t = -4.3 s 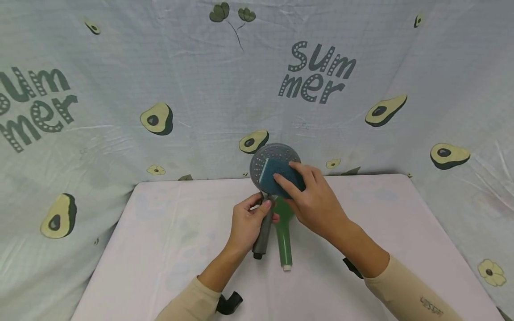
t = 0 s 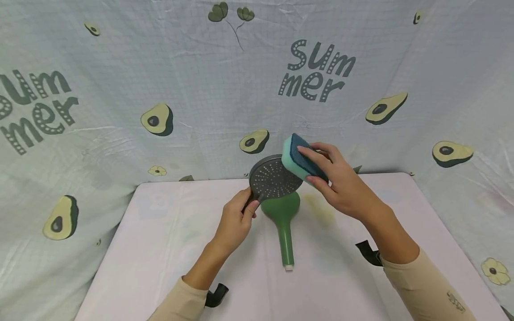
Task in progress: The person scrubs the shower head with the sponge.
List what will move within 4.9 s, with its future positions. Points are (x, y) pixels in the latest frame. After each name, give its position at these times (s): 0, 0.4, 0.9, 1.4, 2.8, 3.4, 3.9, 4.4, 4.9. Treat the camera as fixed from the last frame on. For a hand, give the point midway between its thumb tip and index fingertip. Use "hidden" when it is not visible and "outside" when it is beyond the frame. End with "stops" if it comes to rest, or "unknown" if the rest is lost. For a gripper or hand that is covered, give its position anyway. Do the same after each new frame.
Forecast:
dark gray shower head: (271, 185) (274, 189) (277, 186) (296, 167) (259, 180) (260, 183) (256, 181) (256, 165) (251, 155)
blue and mint green sponge: (304, 160) (301, 163) (313, 166) (278, 188) (295, 185) (301, 188) (295, 187) (285, 175) (271, 215)
left hand: (255, 194) (258, 195) (259, 194) (259, 197) (252, 190) (249, 180) (245, 174) (245, 155) (239, 147)
right hand: (300, 165) (298, 170) (309, 171) (278, 197) (290, 196) (297, 199) (289, 197) (279, 186) (268, 224)

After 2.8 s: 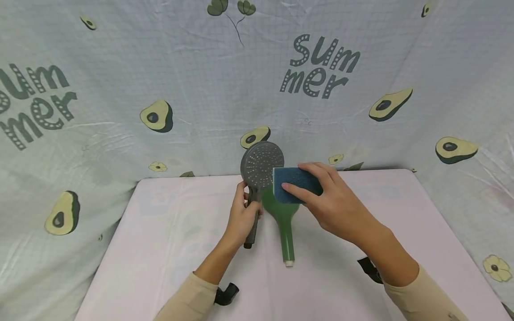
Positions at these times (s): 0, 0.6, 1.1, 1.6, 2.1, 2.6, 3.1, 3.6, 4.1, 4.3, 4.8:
dark gray shower head: (260, 178) (261, 181) (257, 179) (257, 164) (252, 154) (250, 152) (257, 158) (253, 154) (258, 154) (257, 158) (260, 161)
blue and mint green sponge: (296, 185) (303, 188) (296, 186) (287, 174) (272, 215) (275, 200) (292, 170) (277, 228) (271, 185) (275, 193) (274, 203)
left hand: (253, 188) (250, 178) (246, 173) (246, 153) (240, 145) (237, 142) (243, 147) (241, 143) (245, 146) (245, 149) (250, 153)
right hand: (292, 196) (298, 199) (290, 197) (280, 186) (269, 224) (269, 209) (284, 182) (273, 233) (265, 196) (268, 206) (272, 211)

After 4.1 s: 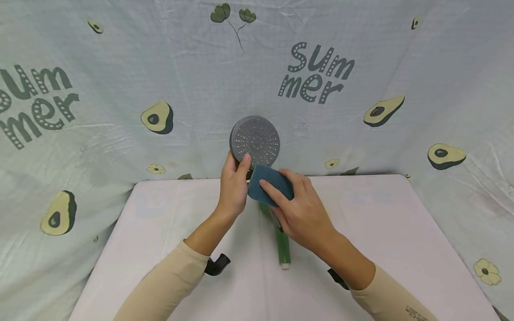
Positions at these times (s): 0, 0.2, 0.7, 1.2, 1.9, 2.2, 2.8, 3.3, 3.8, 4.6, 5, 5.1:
dark gray shower head: (257, 155) (257, 159) (259, 162) (258, 162) (250, 160) (253, 161) (244, 157) (256, 159) (251, 160) (246, 159) (243, 158) (242, 158)
blue and mint green sponge: (270, 185) (274, 193) (273, 202) (267, 200) (277, 195) (280, 177) (290, 225) (280, 181) (288, 211) (262, 233) (287, 225) (292, 219)
left hand: (245, 147) (245, 150) (250, 154) (252, 153) (236, 154) (238, 155) (229, 150) (241, 158) (239, 156) (233, 155) stops
right hand: (264, 196) (267, 206) (271, 211) (269, 211) (271, 202) (277, 185) (288, 232) (275, 190) (286, 218) (262, 246) (285, 230) (292, 226)

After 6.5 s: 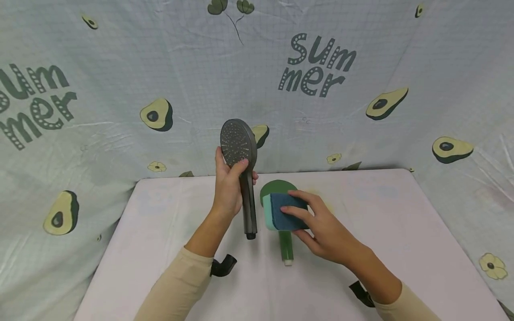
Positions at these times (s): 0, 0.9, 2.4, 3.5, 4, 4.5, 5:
dark gray shower head: (243, 157) (255, 168) (254, 162) (256, 162) (250, 163) (255, 165) (259, 166)
blue and mint green sponge: (285, 212) (286, 195) (274, 184) (276, 187) (273, 206) (275, 215) (277, 178)
left hand: (230, 149) (250, 161) (250, 160) (246, 161) (236, 156) (242, 156) (245, 160)
right hand: (283, 219) (283, 202) (275, 192) (271, 196) (271, 213) (274, 220) (277, 179)

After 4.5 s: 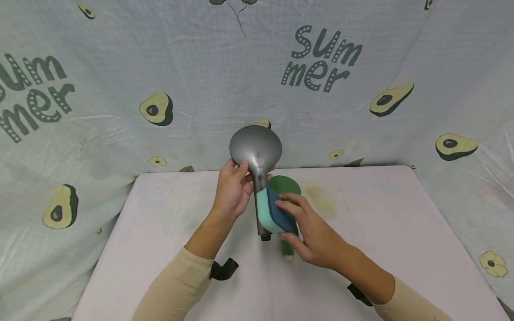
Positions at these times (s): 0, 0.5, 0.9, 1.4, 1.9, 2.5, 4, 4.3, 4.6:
dark gray shower head: (257, 161) (260, 163) (250, 159) (243, 162) (240, 161) (242, 162) (230, 187) (227, 195) (223, 204)
blue and mint green sponge: (276, 212) (279, 175) (283, 216) (275, 229) (279, 225) (280, 226) (327, 187) (335, 180) (342, 177)
left hand: (244, 153) (247, 156) (234, 151) (230, 155) (226, 155) (226, 155) (218, 178) (217, 187) (214, 197)
right hand: (275, 217) (279, 176) (284, 214) (270, 240) (274, 233) (278, 233) (323, 195) (332, 189) (338, 184)

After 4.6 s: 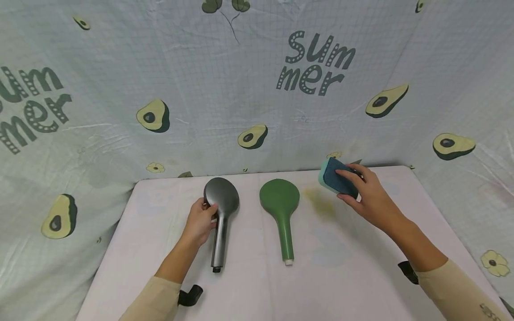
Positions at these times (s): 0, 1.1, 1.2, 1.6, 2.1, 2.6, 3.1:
blue and mint green sponge: (339, 178) (357, 176) (360, 176) (368, 178) (367, 183) (367, 189) (369, 191)
left hand: (213, 201) (200, 205) (199, 206) (197, 207) (190, 206) (190, 202) (188, 198)
right hand: (335, 186) (353, 180) (356, 180) (365, 181) (366, 184) (365, 190) (366, 194)

